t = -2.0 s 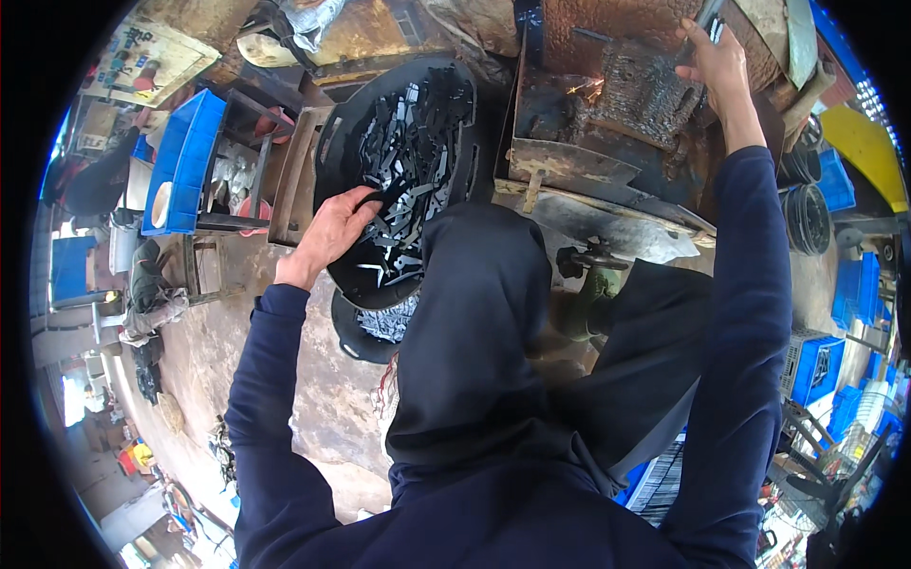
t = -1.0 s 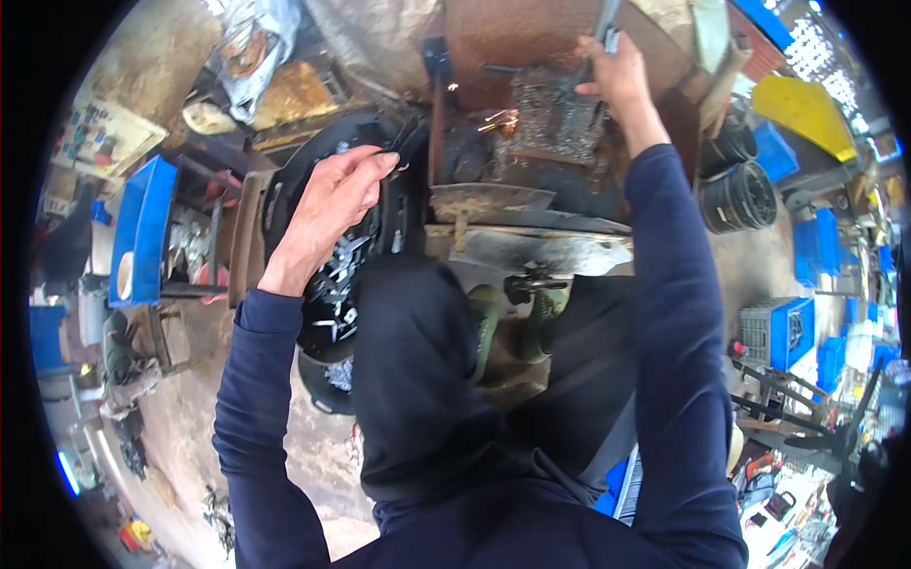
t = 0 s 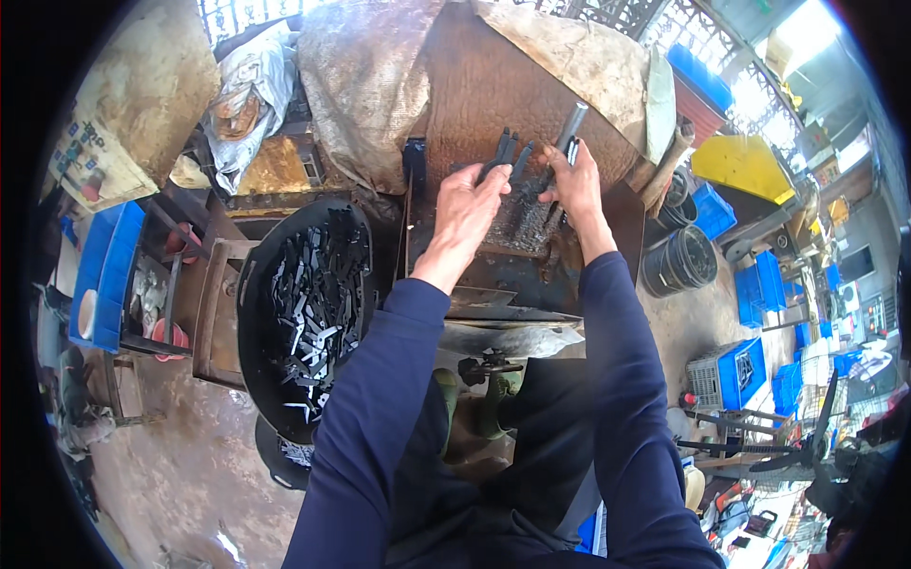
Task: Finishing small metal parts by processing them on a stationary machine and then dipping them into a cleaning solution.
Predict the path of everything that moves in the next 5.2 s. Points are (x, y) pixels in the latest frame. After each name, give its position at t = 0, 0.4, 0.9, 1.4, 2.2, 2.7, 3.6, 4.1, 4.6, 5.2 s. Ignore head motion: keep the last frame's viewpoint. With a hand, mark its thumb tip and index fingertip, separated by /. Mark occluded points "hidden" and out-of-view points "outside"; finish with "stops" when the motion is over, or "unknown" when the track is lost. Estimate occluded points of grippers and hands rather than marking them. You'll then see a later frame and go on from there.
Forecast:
hinged metal clamp fixture with lever handle: (541, 192) (541, 196) (542, 196) (528, 198) (530, 197) (547, 269) (533, 301) stops
bunch of dark metal blades: (503, 158) (517, 155) (528, 161) (488, 143) (475, 140) (498, 171) (506, 210) (521, 206) (495, 223) (505, 232)
slim metal tongs: (569, 159) (571, 160) (571, 159) (566, 163) (566, 162) (570, 283) (587, 246) (585, 247) (598, 263) (611, 270)
single curved metal blade: hidden hidden hidden hidden hidden hidden hidden (548, 240) (569, 257) (587, 251)
left hand: (508, 170)/(508, 190) (519, 165)/(522, 181) (535, 176)/(540, 187) (503, 164)/(506, 175) (498, 158)/(498, 173) (501, 192)/(497, 199) (499, 225)/(491, 226) (528, 229)/(527, 244) (485, 235)/(476, 245) (492, 236)/(491, 225)
right hand: (547, 149)/(552, 149) (548, 148)/(552, 148) (550, 149)/(555, 147) (546, 146)/(553, 144) (547, 147)/(551, 147) (547, 296)/(543, 277) (565, 246)/(559, 244) (565, 230)/(556, 225) (585, 241)/(571, 243) (615, 236)/(596, 238)

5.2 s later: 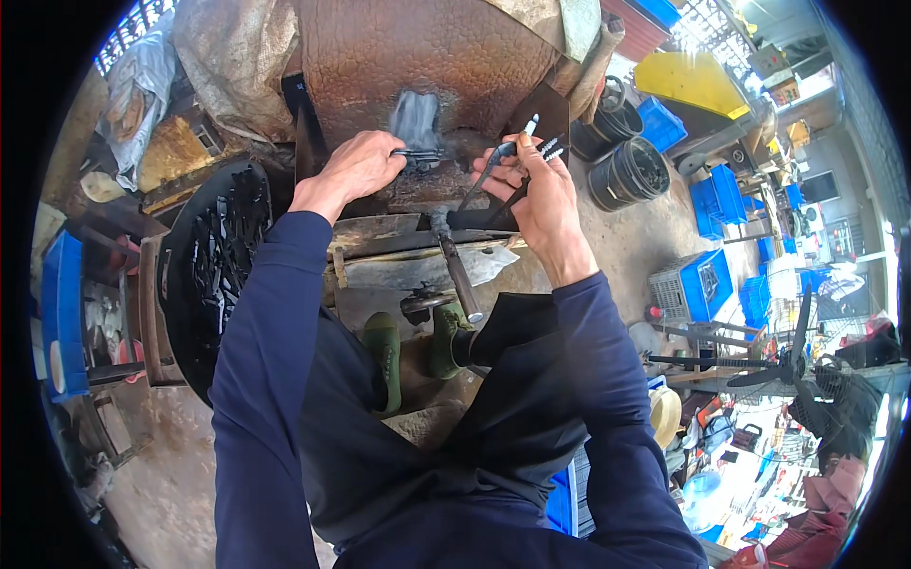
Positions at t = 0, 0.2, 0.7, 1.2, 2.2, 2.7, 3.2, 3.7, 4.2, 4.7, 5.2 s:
hinged metal clamp fixture with lever handle: (440, 222) (440, 222) (443, 226) (441, 202) (448, 104) (445, 112) (447, 114) (451, 110) (438, 101) stops
bunch of dark metal blades: (410, 154) (405, 139) (370, 131) (362, 104) hidden hidden hidden (678, 234) (389, 30) (386, 98) (389, 97)
slim metal tongs: (530, 174) (529, 177) (481, 265) (472, 236) (504, 46) (502, 45) (502, 43) (501, 47) (469, 50) (477, 59) (477, 57)
left hand: (395, 159)/(395, 149) (394, 151)/(388, 147) (363, 147)/(356, 145) (364, 118)/(359, 121) outside/(719, 523) unknown
right hand: (528, 134)/(506, 140) (529, 142)/(511, 150) (468, 259)/(458, 238) (453, 247)/(444, 219) (466, 44)/(472, 43) (467, 45)/(469, 47) (468, 43)/(475, 43) (459, 46)/(472, 44) (443, 49)/(454, 51) stops

